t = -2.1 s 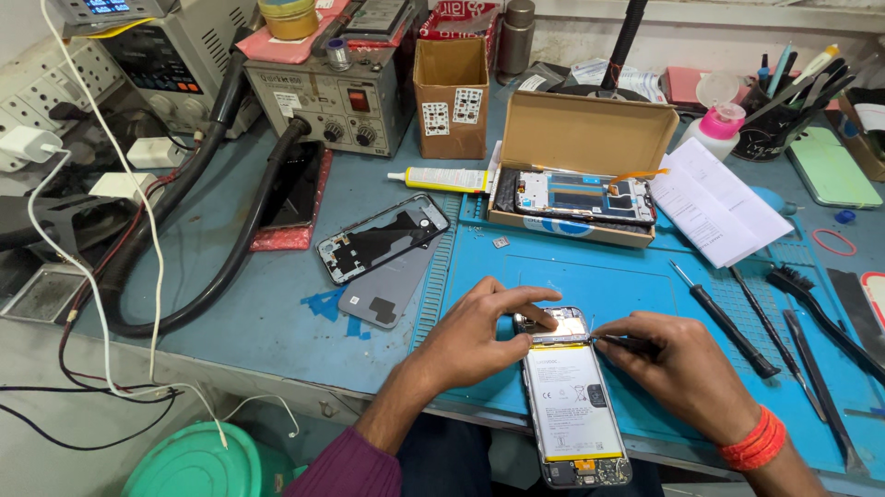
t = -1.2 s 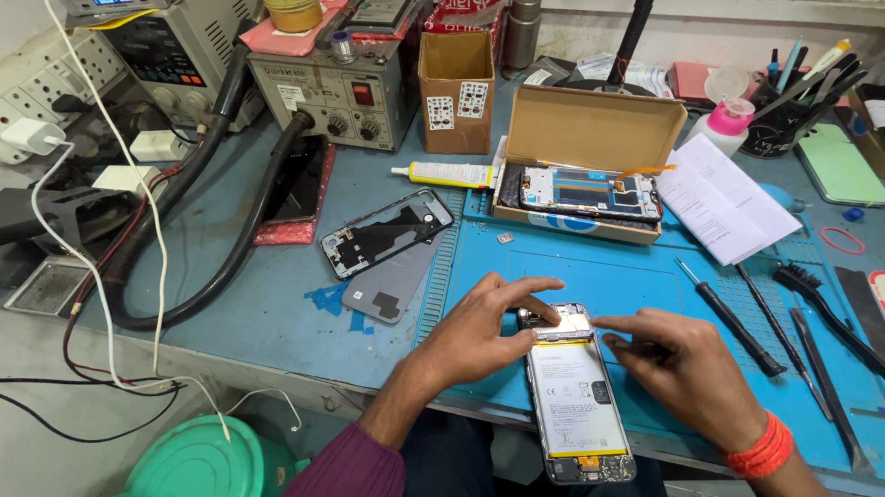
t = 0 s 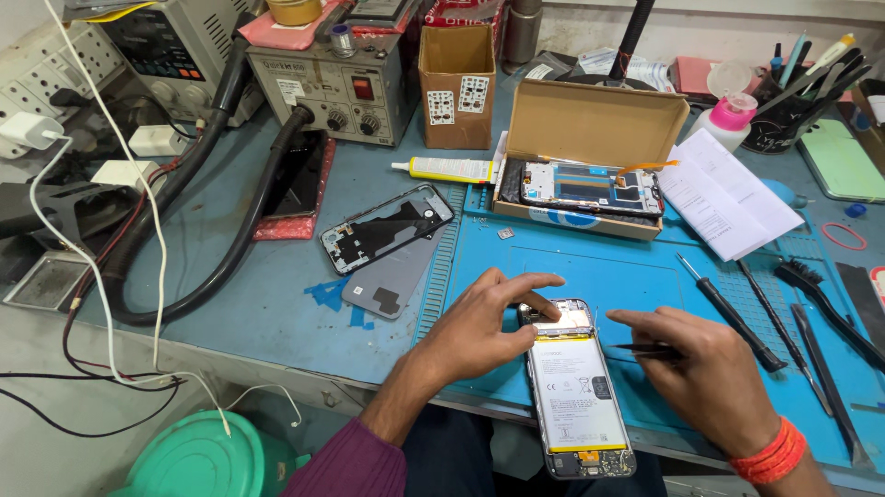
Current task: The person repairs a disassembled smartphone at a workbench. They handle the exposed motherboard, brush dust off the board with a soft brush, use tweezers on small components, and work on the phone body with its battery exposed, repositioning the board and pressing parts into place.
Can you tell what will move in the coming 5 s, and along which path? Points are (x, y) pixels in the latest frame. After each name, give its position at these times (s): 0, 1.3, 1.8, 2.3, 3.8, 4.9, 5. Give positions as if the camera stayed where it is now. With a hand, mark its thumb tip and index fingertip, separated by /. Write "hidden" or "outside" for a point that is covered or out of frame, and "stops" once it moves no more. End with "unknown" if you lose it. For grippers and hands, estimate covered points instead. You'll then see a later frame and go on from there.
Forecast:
opened smartphone with exposed battery: (575, 389) (575, 389) (575, 389) (575, 389) (577, 299) (585, 297) (584, 298)
black tweezers: (655, 351) (585, 365) (696, 318) (753, 363) stops
left hand: (531, 338)/(559, 282) (530, 330)/(550, 251) (533, 330)/(550, 265) (514, 305)/(517, 251) (569, 265)/(568, 213) (551, 243)/(578, 222) (547, 242)/(578, 223)
right hand: (638, 355)/(611, 313) (596, 377)/(550, 328) (685, 336)/(695, 302) (560, 467)/(611, 352) (623, 266)/(629, 219) (626, 247)/(614, 233) (624, 248)/(615, 233)

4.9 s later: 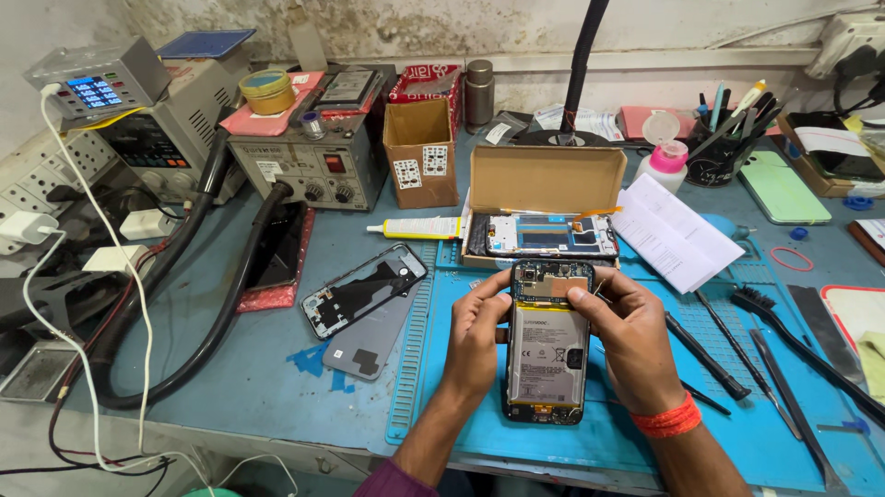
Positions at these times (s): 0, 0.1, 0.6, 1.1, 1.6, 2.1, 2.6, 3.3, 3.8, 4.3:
opened smartphone with exposed battery: (548, 342) (547, 343) (548, 343) (544, 345) (550, 357) (546, 360) (549, 359) (548, 359) stops
left hand: (507, 295)/(532, 273) (504, 294)/(531, 274) (521, 293)/(535, 278) (524, 293)/(537, 281) (532, 327)/(534, 276) (532, 337)/(531, 274) stops
right hand: (575, 293)/(565, 279) (574, 294)/(566, 279) (574, 295)/(565, 282) (572, 299)/(562, 288) (574, 302)/(572, 272) (562, 307)/(564, 265) (542, 304)/(541, 280) (542, 305)/(542, 278) (563, 305)/(552, 269) (550, 314)/(536, 269)

